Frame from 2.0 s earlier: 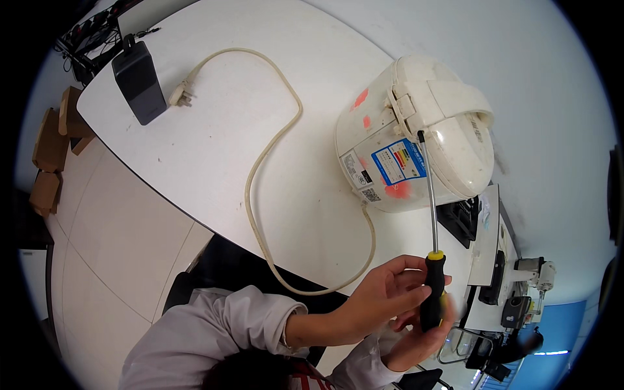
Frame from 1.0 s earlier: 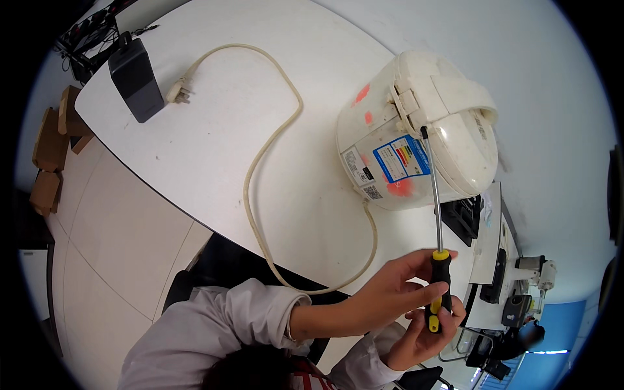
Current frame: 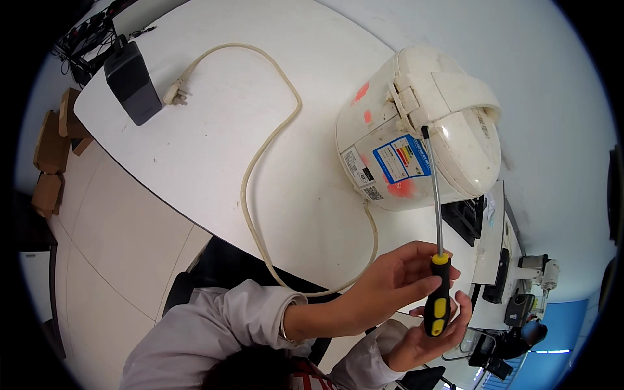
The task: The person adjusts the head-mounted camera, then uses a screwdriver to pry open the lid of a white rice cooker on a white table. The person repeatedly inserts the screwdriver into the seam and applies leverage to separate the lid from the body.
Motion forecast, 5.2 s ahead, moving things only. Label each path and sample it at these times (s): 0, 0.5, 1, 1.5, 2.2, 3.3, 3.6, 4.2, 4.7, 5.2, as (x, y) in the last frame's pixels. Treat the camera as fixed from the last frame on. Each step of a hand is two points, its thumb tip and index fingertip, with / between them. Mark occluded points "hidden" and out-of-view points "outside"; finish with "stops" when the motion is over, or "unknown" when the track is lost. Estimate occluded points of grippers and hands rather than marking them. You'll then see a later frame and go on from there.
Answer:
left hand: (440, 281)/(447, 253) (442, 281)/(450, 255) (437, 276)/(448, 246) (439, 270)/(447, 237) (439, 288)/(442, 250) (434, 268)/(443, 254) (430, 264)/(447, 249) stops
right hand: (428, 324)/(457, 307) (414, 313)/(427, 307) (442, 318)/(459, 290) (456, 322)/(453, 286) (463, 334)/(474, 304) (416, 320)/(446, 293) (413, 314)/(443, 291) (413, 312)/(441, 290) (409, 313)/(439, 294) (408, 314)/(438, 295)

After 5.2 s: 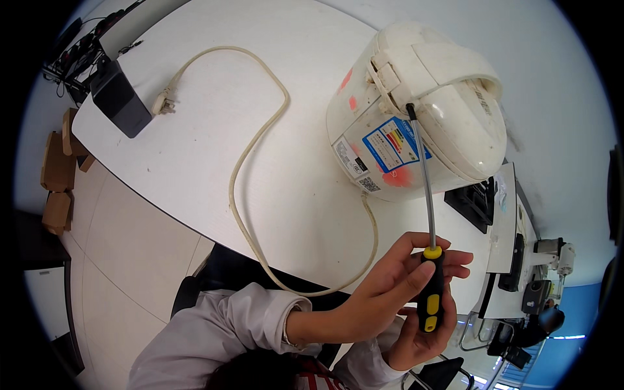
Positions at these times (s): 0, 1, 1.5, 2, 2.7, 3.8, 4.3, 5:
black and yellow screwdriver: (432, 249) (382, 260) (384, 264) (380, 262) (391, 264) (376, 274) (402, 262) (408, 255)
left hand: (430, 263)/(448, 247) (397, 271)/(407, 248) (386, 268)/(398, 239) (378, 265)/(397, 236) (389, 271)/(414, 233) (395, 328)/(414, 287) (401, 319)/(422, 269) (421, 308)/(428, 272)
right hand: (414, 312)/(444, 292) (354, 332)/(381, 343) (360, 341)/(423, 307) (358, 335)/(416, 312) (402, 340)/(423, 321) (392, 345)/(405, 365) (424, 330)/(442, 315) (404, 317)/(433, 325)

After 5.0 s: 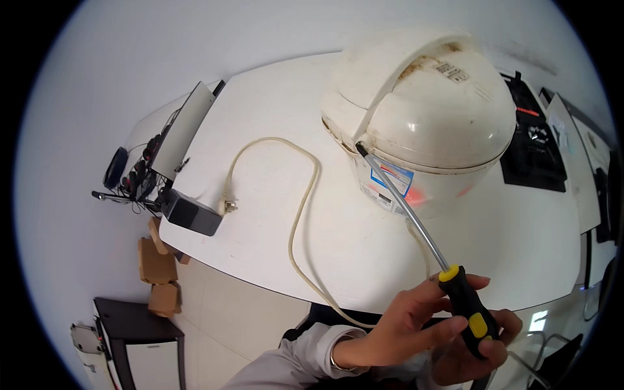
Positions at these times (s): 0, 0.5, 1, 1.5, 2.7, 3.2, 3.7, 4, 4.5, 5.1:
black and yellow screwdriver: (447, 270) (461, 253) (449, 260) (442, 265) (449, 259) (452, 258) (458, 252) (456, 253) (452, 256) (434, 260)
left hand: (460, 325)/(474, 281) (472, 308)/(478, 264) (460, 314)/(470, 272) (442, 325)/(460, 277) (457, 334)/(465, 273) (464, 333)/(474, 275) (463, 331)/(475, 280) (465, 323)/(471, 266) (462, 320)/(468, 262) (452, 315)/(452, 260)
right hand: (459, 334)/(485, 338) (468, 314)/(498, 316) (457, 332)/(480, 330) (448, 350)/(474, 347) (475, 353)/(496, 317) (467, 344)/(498, 326) (481, 350)/(489, 328) (495, 351)/(510, 309) (481, 359)/(504, 324) (444, 333)/(447, 334)

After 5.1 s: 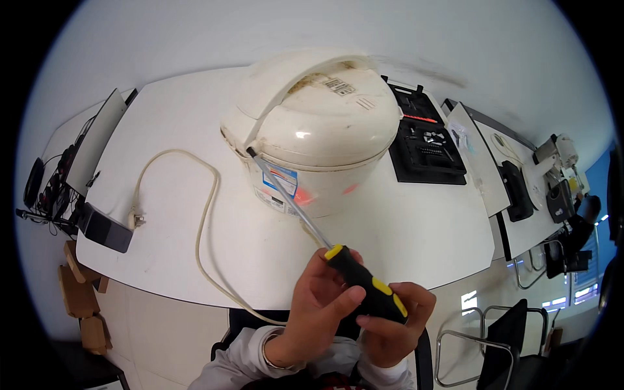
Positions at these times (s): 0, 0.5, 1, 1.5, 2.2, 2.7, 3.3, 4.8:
black and yellow screwdriver: (331, 250) (329, 246) (321, 249) (315, 254) (329, 255) (294, 265) (230, 298) (205, 165)
metal socket extension bar: hidden hidden hidden hidden hidden hidden (438, 153) (269, 165)
left hand: (359, 294)/(348, 248) (351, 286)/(351, 244) (337, 282)/(343, 256) (340, 277)/(346, 247) (324, 273)/(357, 244) (293, 262)/(307, 285) (237, 304)/(260, 322) (245, 153)/(226, 124)
right hand: (360, 315)/(362, 314) (356, 311)/(370, 300) (368, 307)/(384, 274) (340, 308)/(339, 304) (344, 315)/(358, 314) (369, 330)/(392, 296) (452, 159)/(454, 155) (276, 178)/(286, 174)

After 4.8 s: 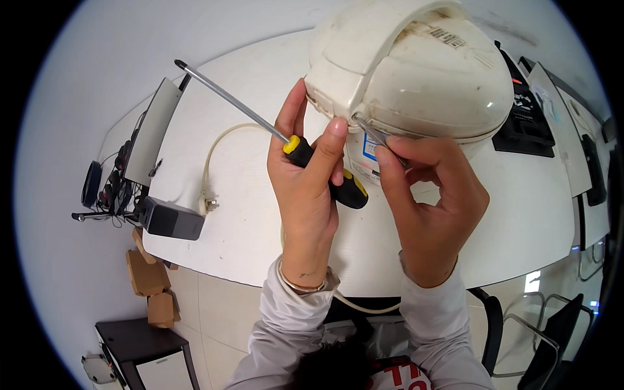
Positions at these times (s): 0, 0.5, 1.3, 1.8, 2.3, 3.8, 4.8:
right hand: (386, 153)/(400, 149) (379, 151)/(391, 147) (384, 165)/(383, 150) (393, 154)/(398, 135) (401, 153)/(401, 135) (387, 160)/(387, 141) (394, 160)/(396, 145)

